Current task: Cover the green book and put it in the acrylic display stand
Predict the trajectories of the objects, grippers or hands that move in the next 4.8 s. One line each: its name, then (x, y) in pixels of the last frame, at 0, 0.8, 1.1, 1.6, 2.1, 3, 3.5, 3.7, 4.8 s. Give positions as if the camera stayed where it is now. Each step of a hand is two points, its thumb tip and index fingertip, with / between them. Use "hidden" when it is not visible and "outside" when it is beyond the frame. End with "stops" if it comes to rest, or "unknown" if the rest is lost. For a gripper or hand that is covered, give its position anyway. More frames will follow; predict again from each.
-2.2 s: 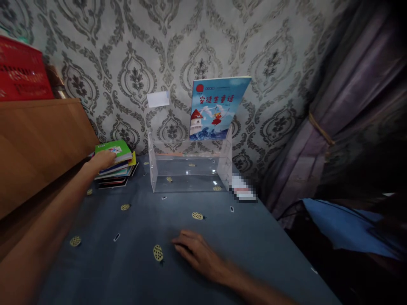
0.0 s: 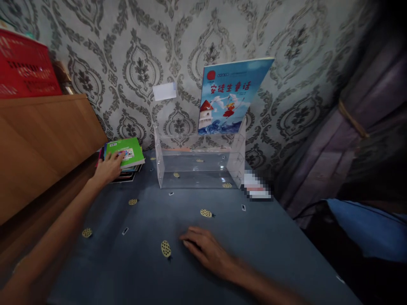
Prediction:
green Journey to the West book: (124, 152) (125, 167) (132, 206) (134, 212) (134, 212) (139, 241) (175, 250) (206, 242) (209, 234)
left hand: (119, 166)/(125, 154) (112, 188)/(123, 171) (114, 227)/(131, 207) (124, 170)/(122, 157) (132, 176)/(129, 165) (139, 207)/(144, 193) (169, 208)/(168, 198) (191, 201)/(189, 193) (192, 203)/(195, 196)
right hand: (185, 242)/(178, 241) (185, 242)/(178, 243) (185, 243)/(178, 242) (185, 243)/(179, 243) (184, 243)/(179, 245) (198, 221)/(195, 214) (210, 206)/(205, 202) (216, 201)/(212, 196) (209, 207)/(204, 198)

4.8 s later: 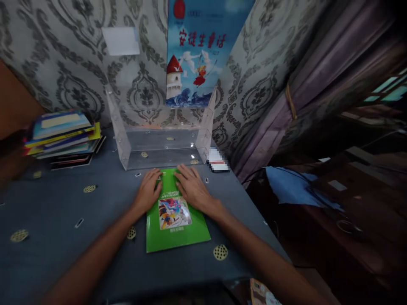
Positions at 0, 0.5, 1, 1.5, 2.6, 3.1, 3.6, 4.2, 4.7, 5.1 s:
green Journey to the West book: (174, 209) (173, 210) (175, 209) (161, 217) (184, 215) (189, 217) (179, 215) (166, 212) (164, 208) (167, 209)
left hand: (159, 181)/(163, 174) (159, 181)/(163, 173) (162, 182)/(164, 174) (170, 183)/(172, 180) (192, 198)/(185, 199) (195, 193)/(186, 199) (193, 200)/(186, 200) (160, 227)/(169, 202) (170, 242)/(176, 213) (169, 241)/(175, 224)
right hand: (176, 183)/(171, 175) (176, 178)/(171, 171) (187, 176)/(180, 170) (194, 173)/(189, 179) (204, 167)/(196, 175) (210, 168)/(199, 172) (197, 180)/(199, 190) (188, 182)/(181, 180) (178, 180)/(172, 171) (177, 187)/(170, 180)

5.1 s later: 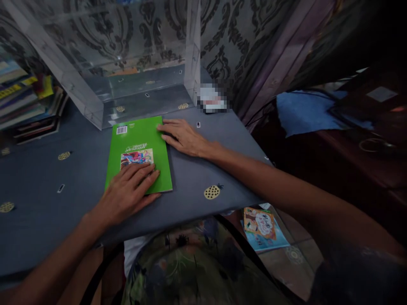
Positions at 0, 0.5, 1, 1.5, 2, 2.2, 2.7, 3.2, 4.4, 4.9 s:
green Journey to the West book: (138, 156) (137, 155) (136, 155) (135, 158) (133, 161) (132, 161) (133, 162) (141, 161) (155, 230) (158, 218)
left hand: (157, 190)/(162, 174) (153, 189)/(163, 174) (153, 187)/(161, 176) (156, 190)/(161, 177) (130, 204)/(146, 191) (115, 205)/(126, 190) (115, 193)/(123, 176) (120, 144)/(124, 131) (115, 226)/(120, 206) (126, 240)/(126, 216)
right hand: (162, 137)/(154, 131) (158, 159)/(160, 169) (162, 166)/(165, 180) (167, 196)/(166, 198) (171, 197)/(163, 195) (170, 197)/(164, 196) (154, 190)/(152, 187) (147, 137)/(143, 127) (186, 220)/(169, 198) (207, 237)/(183, 214)

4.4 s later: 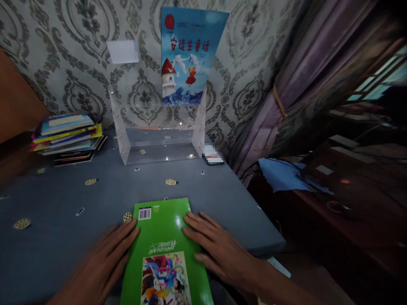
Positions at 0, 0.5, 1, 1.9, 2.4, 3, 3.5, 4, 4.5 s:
green Journey to the West book: (165, 264) (165, 255) (158, 194) (164, 200) (163, 203) (163, 203) (163, 197) (165, 193) (165, 192)
left hand: (126, 256)/(139, 230) (126, 282)/(137, 247) (126, 201)/(133, 203) (147, 175)/(148, 165) (147, 175)/(148, 165) (155, 176)/(157, 169) (181, 193)/(188, 187) (183, 228)/(200, 224) (138, 244)/(152, 228)
right hand: (194, 258)/(180, 231) (213, 287)/(191, 252) (201, 198)/(191, 198) (158, 177)/(154, 173) (162, 179)/(161, 167) (182, 166)/(175, 161) (180, 167)/(173, 162) (178, 173)/(173, 165) (151, 231)/(142, 205)

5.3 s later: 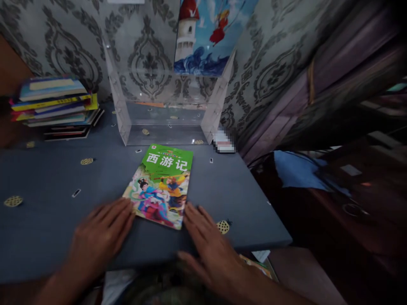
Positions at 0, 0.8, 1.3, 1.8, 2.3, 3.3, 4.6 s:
green Journey to the West book: (161, 184) (140, 176) (145, 171) (146, 170) (141, 172) (150, 177) (157, 172)
left hand: (130, 215)/(134, 206) (178, 178)/(173, 171) (178, 176)/(172, 172) (178, 172)/(171, 174) (178, 177)/(173, 174) (137, 174)/(128, 174) (166, 205)/(167, 193)
right hand: (179, 250)/(176, 214) (198, 149)/(184, 153) (198, 149)/(186, 151) (199, 150)/(187, 151) (186, 162)/(184, 169) (174, 147)/(168, 147) (176, 178)/(168, 175)

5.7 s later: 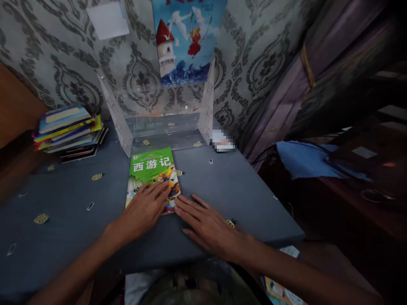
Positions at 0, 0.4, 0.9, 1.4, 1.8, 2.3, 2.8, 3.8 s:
green Journey to the West book: (153, 180) (152, 185) (151, 181) (151, 182) (151, 184) (154, 186) (155, 185) (157, 172)
left hand: (164, 199)/(172, 188) (168, 158)/(172, 155) (170, 198)/(183, 190) (137, 170)/(140, 161) (133, 171)/(135, 162) (134, 171)/(137, 162) (136, 172)/(139, 163) (126, 150)/(135, 148)
right hand: (182, 229)/(171, 210) (183, 230)/(171, 210) (183, 228)/(171, 210) (182, 226)/(170, 210) (152, 206)/(150, 192) (156, 167)/(163, 153) (162, 186)/(166, 167) (182, 150)/(173, 153)

